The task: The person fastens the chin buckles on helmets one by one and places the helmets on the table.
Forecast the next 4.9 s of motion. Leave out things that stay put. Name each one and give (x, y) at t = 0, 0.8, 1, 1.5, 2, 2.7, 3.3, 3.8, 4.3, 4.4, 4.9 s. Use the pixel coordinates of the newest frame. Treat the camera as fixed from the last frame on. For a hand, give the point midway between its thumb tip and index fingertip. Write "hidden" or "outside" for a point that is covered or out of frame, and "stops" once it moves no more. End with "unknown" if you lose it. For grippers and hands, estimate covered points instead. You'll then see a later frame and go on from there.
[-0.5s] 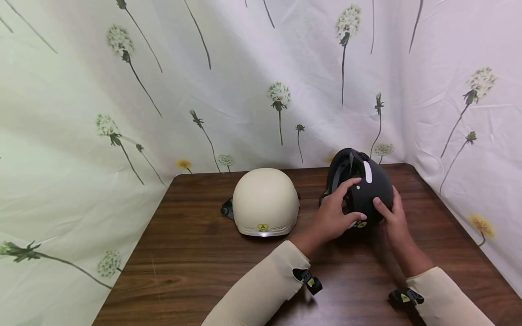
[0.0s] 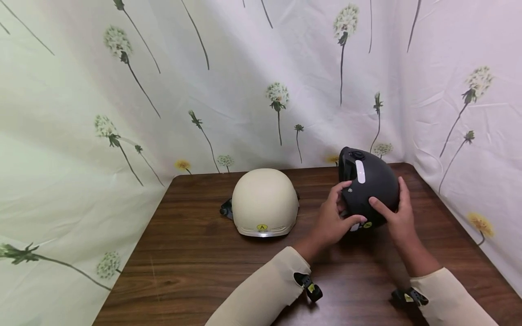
black helmet: (368, 188) (363, 189) (360, 190) (355, 191) (353, 193) (349, 196) (348, 201) (343, 202) (344, 203) stops
left hand: (347, 198) (336, 201) (333, 203) (330, 203) (326, 204) (320, 208) (317, 210) (316, 210) (318, 207) (319, 206) (323, 203)
right hand: (377, 185) (366, 186) (361, 188) (356, 188) (352, 187) (334, 189) (325, 197) (330, 197) (348, 195) (349, 193) (353, 194)

